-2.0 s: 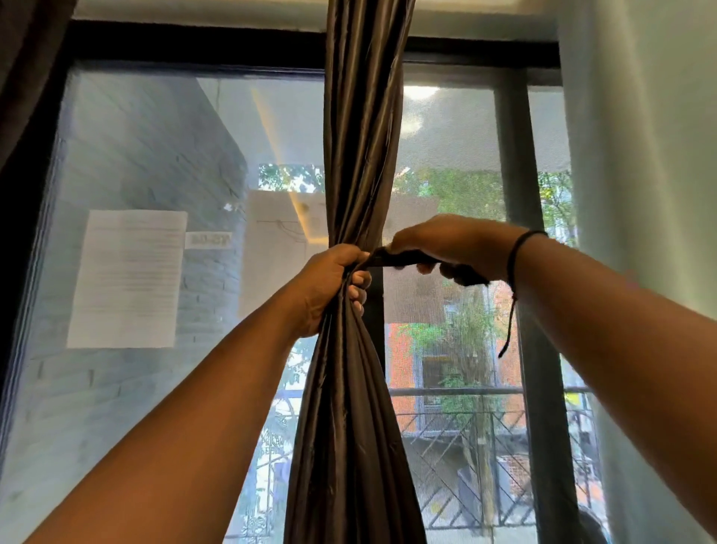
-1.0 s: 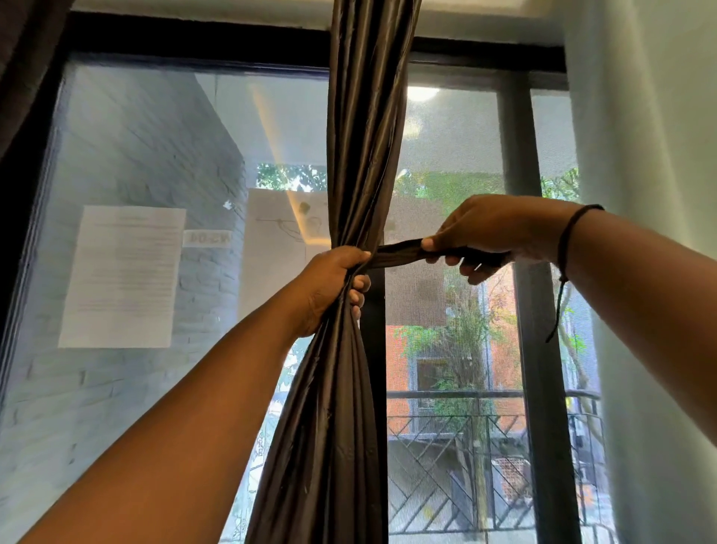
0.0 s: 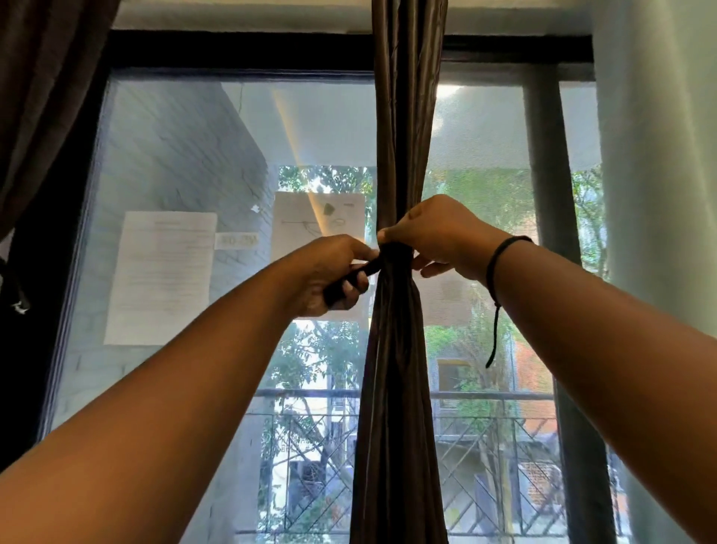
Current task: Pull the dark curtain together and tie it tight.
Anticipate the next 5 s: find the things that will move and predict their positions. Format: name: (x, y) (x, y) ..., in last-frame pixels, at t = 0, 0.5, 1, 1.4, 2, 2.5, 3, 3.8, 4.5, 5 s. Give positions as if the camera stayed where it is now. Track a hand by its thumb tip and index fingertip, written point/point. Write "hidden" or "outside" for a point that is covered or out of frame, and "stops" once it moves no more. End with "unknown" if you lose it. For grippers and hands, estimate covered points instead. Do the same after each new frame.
dark brown curtain: (397, 292) (375, 289) (371, 286) (368, 297) (375, 306) (394, 269) (406, 278) (382, 285) (402, 289) (409, 295)
dark fabric tie strap: (364, 270) (351, 248) (323, 248) (366, 240) (382, 249) (394, 238) (413, 219) (376, 234) (398, 243) (402, 254)
left hand: (375, 256)/(382, 263) (343, 251)/(330, 251) (339, 243)/(322, 250) (370, 218)/(371, 236) (412, 240)/(399, 247) (405, 208)/(405, 233) (408, 210)/(413, 257) (375, 206)/(360, 238) (393, 213)/(387, 210) (391, 233)/(391, 254)
right hand: (377, 232)/(392, 243) (378, 247)/(383, 240) (377, 246)/(352, 240) (349, 283)/(355, 270) (393, 283)/(387, 278) (383, 309)/(387, 302) (425, 193)/(426, 182) (372, 262)/(373, 245) (388, 247)/(406, 250) (400, 263)/(412, 254)

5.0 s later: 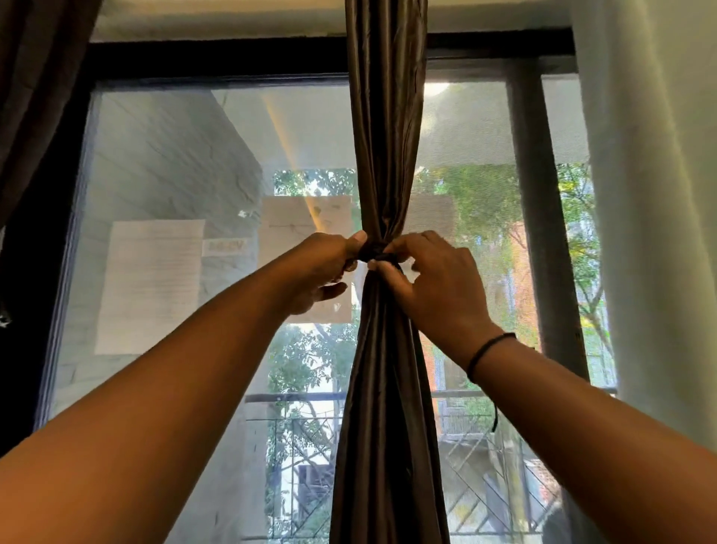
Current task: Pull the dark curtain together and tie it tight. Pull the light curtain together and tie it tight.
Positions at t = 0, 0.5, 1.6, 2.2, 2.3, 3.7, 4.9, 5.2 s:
dark brown curtain: (383, 294) (375, 290) (375, 290) (384, 311) (374, 310) (401, 505) outside outside
left hand: (365, 233)/(368, 254) (349, 239)/(352, 251) (337, 243)/(334, 259) (370, 313)/(369, 322) (337, 316)/(349, 331) outside outside outside/(677, 345)
right hand: (373, 263)/(385, 253) (434, 248)/(419, 246) (387, 282)/(422, 300) (390, 333)/(383, 346) (392, 332)/(394, 357) outside outside outside

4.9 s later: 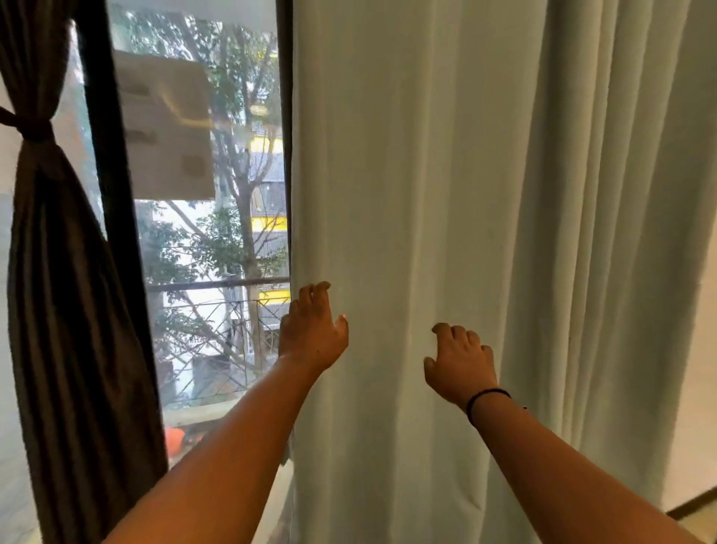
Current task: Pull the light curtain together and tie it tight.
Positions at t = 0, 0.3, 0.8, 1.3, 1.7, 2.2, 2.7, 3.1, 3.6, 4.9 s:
light grey-green curtain: (414, 258) (414, 258) (410, 164) (457, 89) (490, 71) (449, 99) (450, 105) (463, 114) (483, 100) (443, 86)
left hand: (343, 313)/(325, 282) (342, 249)/(316, 211) (360, 135)/(322, 99) (433, 109)/(435, 112) (518, 113)/(519, 119) (441, 117)/(414, 121) (424, 119)/(418, 134) (476, 119)/(467, 136) (527, 107)/(517, 122) (393, 116)/(381, 118)
right hand: (430, 356)/(437, 326) (405, 293)/(422, 271) (410, 173)/(427, 162) (461, 157)/(454, 163) (517, 145)/(506, 143) (415, 162)/(408, 162) (503, 126)/(529, 107) (501, 149)/(524, 139) (526, 146)/(520, 147) (382, 110)/(375, 107)

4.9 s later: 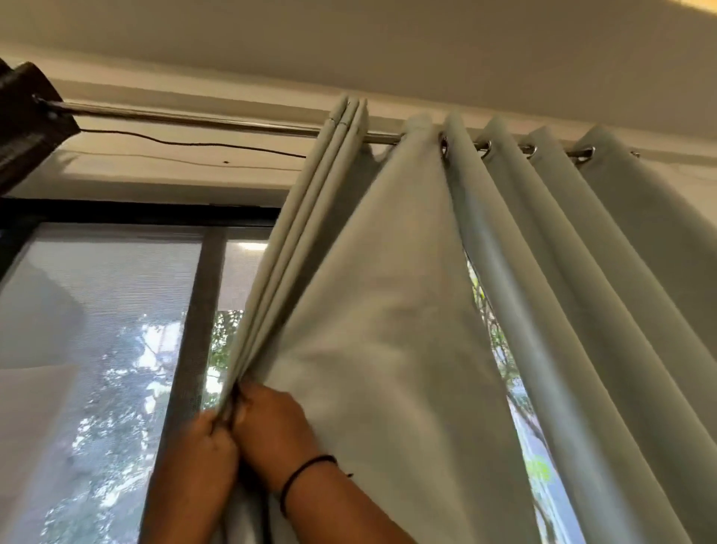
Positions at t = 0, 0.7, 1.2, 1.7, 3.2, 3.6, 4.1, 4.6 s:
light grey-green curtain: (364, 337) (406, 358) (419, 357) (412, 363) (343, 477) outside outside outside
left hand: (238, 407)/(243, 406) (356, 422)/(355, 441) (365, 420)/(360, 446) (367, 426)/(361, 447) outside/(389, 543) outside outside outside
right hand: (237, 396)/(235, 391) (342, 433)/(348, 432) (465, 376)/(475, 343) (463, 361)/(463, 358) (362, 494)/(361, 491) outside/(367, 530) outside outside

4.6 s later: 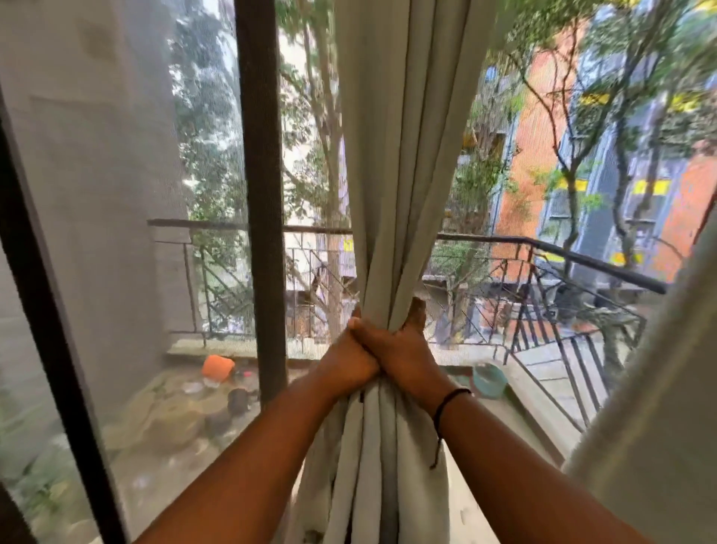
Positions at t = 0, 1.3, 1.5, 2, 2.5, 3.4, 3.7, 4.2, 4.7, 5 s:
light grey-green curtain: (392, 269) (436, 388) (395, 395) (375, 422) (355, 367) (402, 490) outside (422, 345) (418, 313) (443, 310)
light fabric tie strap: hidden outside outside outside outside outside outside (416, 496) (364, 442) (390, 444)
left hand: (390, 338)/(387, 316) outside outside outside (397, 448)/(377, 420) outside outside (460, 440)/(450, 395) (439, 370)/(419, 377) (430, 390)/(390, 409)
right hand: (355, 325)/(389, 303) (390, 441)/(413, 397) (357, 482)/(356, 439) outside/(355, 475) outside/(367, 437) outside/(710, 534) (480, 463)/(467, 448) (438, 308)/(423, 324) (383, 427)/(406, 375) (424, 389)/(448, 358)

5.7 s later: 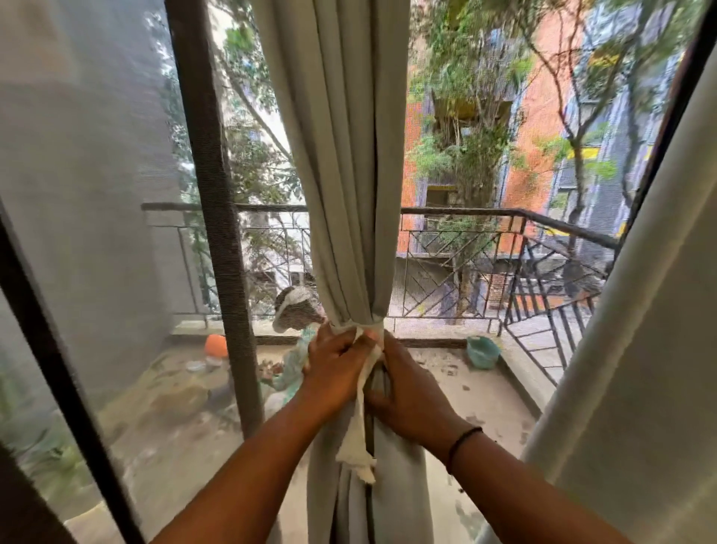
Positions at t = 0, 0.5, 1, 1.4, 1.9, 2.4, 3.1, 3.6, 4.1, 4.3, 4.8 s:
light grey-green curtain: (356, 280) (356, 281) (365, 256) (313, 271) (245, 297) (255, 291) (327, 295) (283, 286) (360, 313) (354, 320) (338, 316)
light fabric tie strap: (361, 409) (408, 346) (394, 359) (405, 343) (396, 358) (376, 376) (406, 337) (341, 418) (390, 448) (383, 472) (365, 407)
left hand: (381, 331)/(381, 328) (346, 304)/(361, 356) (405, 284)/(358, 323) (369, 333)/(356, 322) (320, 338)/(300, 322) (333, 353)/(321, 340) (412, 374)/(394, 299) (434, 351)/(381, 374) (435, 349)/(408, 338) (435, 378)/(403, 348) (346, 369)/(350, 331)
right hand: (357, 382)/(369, 326) (440, 337)/(431, 339) (416, 325)/(405, 324) (414, 330)/(393, 335) (377, 360)/(384, 350) (388, 361)/(388, 357) (422, 310)/(414, 307) (379, 380)/(360, 376) (383, 417)/(379, 411) (378, 440)/(360, 433) (356, 394)/(332, 376)

